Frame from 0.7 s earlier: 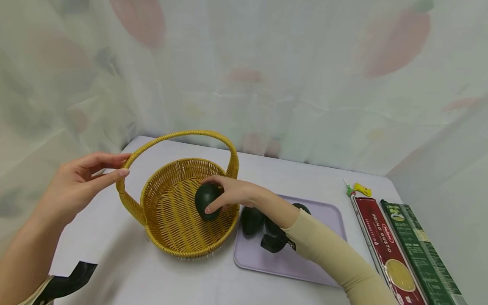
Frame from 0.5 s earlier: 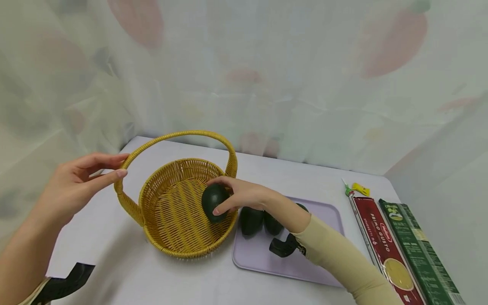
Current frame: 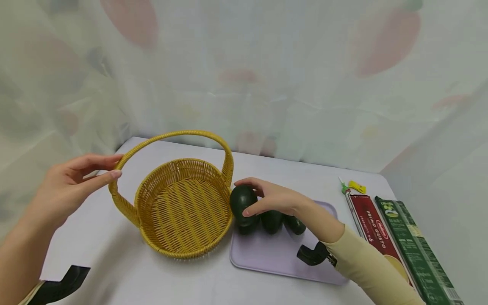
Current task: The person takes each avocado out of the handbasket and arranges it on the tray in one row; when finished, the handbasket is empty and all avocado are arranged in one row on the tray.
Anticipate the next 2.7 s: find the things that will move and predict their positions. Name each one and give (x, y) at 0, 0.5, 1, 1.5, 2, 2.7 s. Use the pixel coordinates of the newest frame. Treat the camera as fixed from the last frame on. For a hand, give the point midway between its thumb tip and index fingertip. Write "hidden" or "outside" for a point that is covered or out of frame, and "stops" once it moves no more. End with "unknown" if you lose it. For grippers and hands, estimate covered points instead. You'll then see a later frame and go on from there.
dark green avocado: (243, 204) (283, 210) (309, 216) (323, 222) (321, 224) (318, 224)
right hand: (233, 200) (274, 204) (303, 210) (315, 215) (312, 219) (310, 219)

